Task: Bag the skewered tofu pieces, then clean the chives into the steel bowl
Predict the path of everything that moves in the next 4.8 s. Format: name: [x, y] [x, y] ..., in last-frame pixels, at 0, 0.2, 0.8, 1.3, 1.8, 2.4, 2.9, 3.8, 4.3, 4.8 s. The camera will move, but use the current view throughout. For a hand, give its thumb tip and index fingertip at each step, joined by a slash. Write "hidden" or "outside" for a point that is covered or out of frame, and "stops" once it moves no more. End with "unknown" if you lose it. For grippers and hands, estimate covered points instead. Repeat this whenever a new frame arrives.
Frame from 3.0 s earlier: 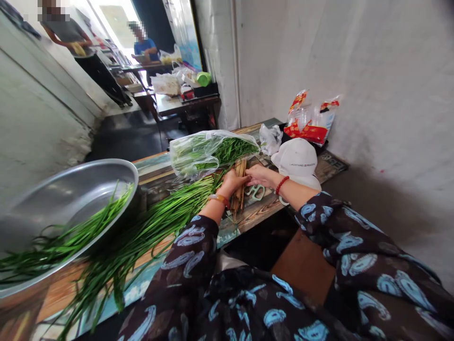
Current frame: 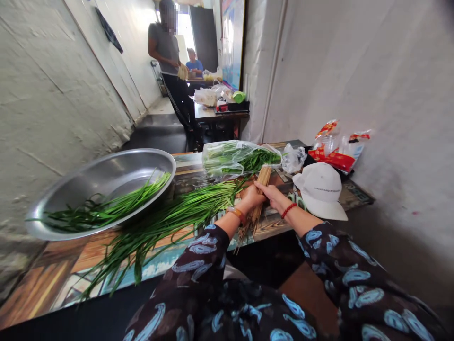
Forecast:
bundle of bamboo skewers: [258, 191] [261, 189] hidden hidden [227, 205] [234, 199] [225, 213] [211, 186] [226, 191] [258, 189]

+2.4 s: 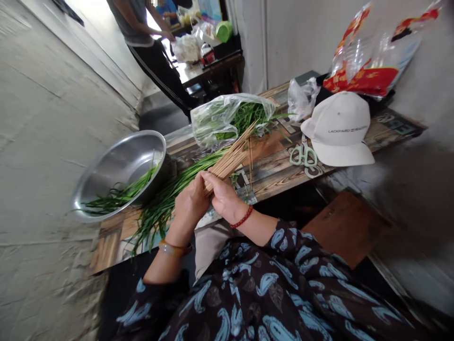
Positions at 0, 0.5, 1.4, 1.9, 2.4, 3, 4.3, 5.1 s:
bundle of bamboo skewers: [223, 166] [220, 181] [189, 157] [207, 159] [251, 149] [249, 149] [247, 149] [245, 152]
left hand: [206, 190]/[202, 175] [199, 211]/[202, 205] [216, 183]/[211, 177] [223, 173]/[224, 168] [256, 150]/[258, 153] [247, 152]/[248, 153] [246, 160]/[243, 152] [271, 226]/[268, 222]
right hand: [203, 173]/[208, 172] [262, 113]/[241, 116] [261, 150]/[260, 148] [261, 150]/[264, 148] [246, 140]/[246, 148] [255, 145]/[253, 146] [250, 146]/[250, 147] [243, 148]/[244, 147]

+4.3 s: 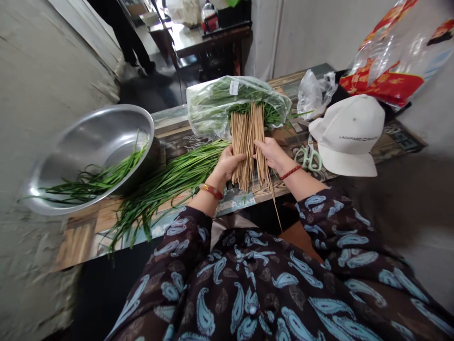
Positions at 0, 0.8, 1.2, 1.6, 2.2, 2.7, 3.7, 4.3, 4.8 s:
thick bunch of bamboo skewers: hidden hidden hidden hidden [232, 142] [230, 146] [228, 148] [229, 150] [224, 152]
left hand: [248, 157]/[244, 147] [269, 231]/[265, 227] [261, 195]/[264, 203] [239, 171]/[239, 167] [227, 167]/[224, 158] [242, 164]/[243, 172] [235, 159]/[239, 158] [239, 150]/[241, 158] [243, 152]/[238, 149]
right hand: [253, 141]/[253, 143] [244, 142]/[246, 141] [245, 143]/[246, 142] [249, 143]/[251, 142] [249, 148]/[251, 145] [249, 147]/[250, 145] [241, 144]/[244, 142] [245, 141]/[248, 142] [229, 131]/[232, 134]

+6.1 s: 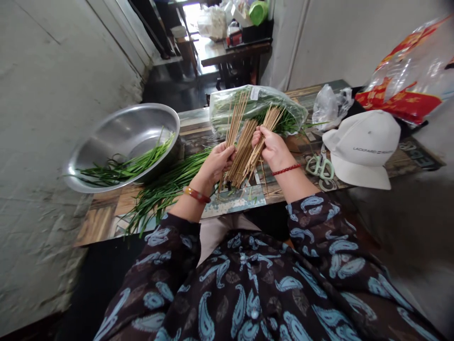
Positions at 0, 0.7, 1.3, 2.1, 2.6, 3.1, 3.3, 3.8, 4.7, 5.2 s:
bundle of bamboo skewers: [262, 138] [230, 149] [249, 134] [250, 134] [249, 136] [255, 131] [257, 128] [252, 130] [258, 126] [263, 124]
thin bunch of bamboo skewers: [234, 128] [154, 142] [228, 126] hidden hidden [238, 128] [237, 121] [239, 124] [247, 120] [250, 117]
left hand: [240, 146]/[233, 153] [183, 163]/[191, 163] [242, 154]/[232, 158] [249, 155]/[242, 157] [243, 152]/[239, 157] [243, 149]/[239, 155] [243, 146]/[241, 153] [247, 147]/[244, 152] [251, 148]/[246, 154] [243, 151]/[241, 156]
right hand: [258, 126]/[259, 128] [227, 135]/[226, 144] [238, 123]/[241, 131] [242, 130]/[240, 131] [244, 131]/[243, 132] [246, 127]/[245, 127] [246, 127]/[247, 126] [244, 125]/[245, 127] [251, 124]/[253, 124] [253, 120]/[255, 124]

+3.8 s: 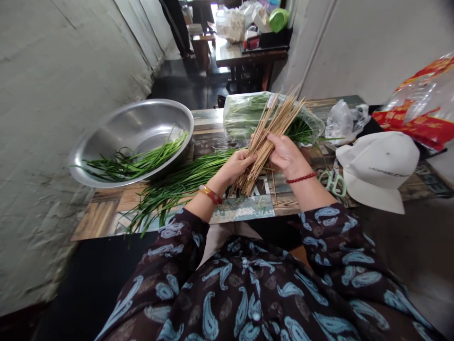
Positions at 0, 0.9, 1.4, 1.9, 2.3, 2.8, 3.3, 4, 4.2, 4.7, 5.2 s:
bundle of bamboo skewers: [270, 138] [277, 135] [282, 133] [283, 136] [286, 132] [280, 140] [293, 136] [316, 128] [343, 117] [334, 121] [327, 127]
thin bunch of bamboo skewers: [258, 131] [266, 127] [270, 125] [264, 129] [267, 130] [267, 128] [273, 122] [269, 128] [265, 125] [250, 131] [247, 136]
left hand: [263, 156]/[259, 160] [268, 157]/[261, 162] [257, 158]/[255, 163] [262, 152]/[260, 159] [263, 151]/[262, 159] [264, 152]/[263, 156] [269, 151]/[267, 156] [255, 145]/[252, 147] [250, 142]/[247, 142] [239, 148]/[234, 145] [238, 159]/[238, 140]
right hand: [262, 132]/[263, 134] [270, 132]/[272, 132] [271, 128]/[273, 132] [273, 132]/[276, 134] stops

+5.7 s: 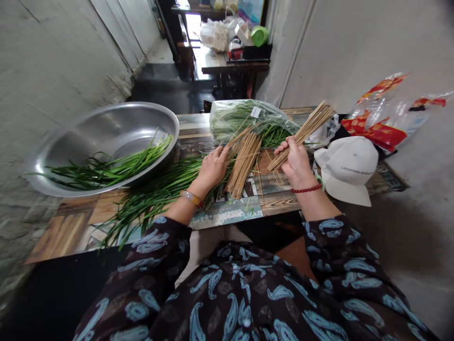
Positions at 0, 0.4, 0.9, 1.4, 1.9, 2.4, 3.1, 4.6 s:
bundle of bamboo skewers: [300, 136] [291, 139] [270, 139] [267, 141] [291, 136] [270, 146] [251, 153] [207, 162]
thin bunch of bamboo skewers: [235, 141] [233, 142] [225, 153] [225, 153] [225, 153] [225, 153] [225, 153] hidden
left hand: [227, 163]/[229, 148] [225, 158]/[225, 146] [247, 172]/[246, 173] [244, 185]/[243, 177] [244, 209]/[240, 210] [221, 174]/[222, 177] [216, 156]/[222, 151] [211, 151]/[210, 155]
right hand: [289, 133]/[289, 141] [280, 135]/[280, 143] [259, 137]/[259, 147] [255, 141]/[256, 152] [278, 136]/[276, 146] [259, 145]/[263, 153] [239, 154]/[241, 159] [230, 180]/[224, 182]

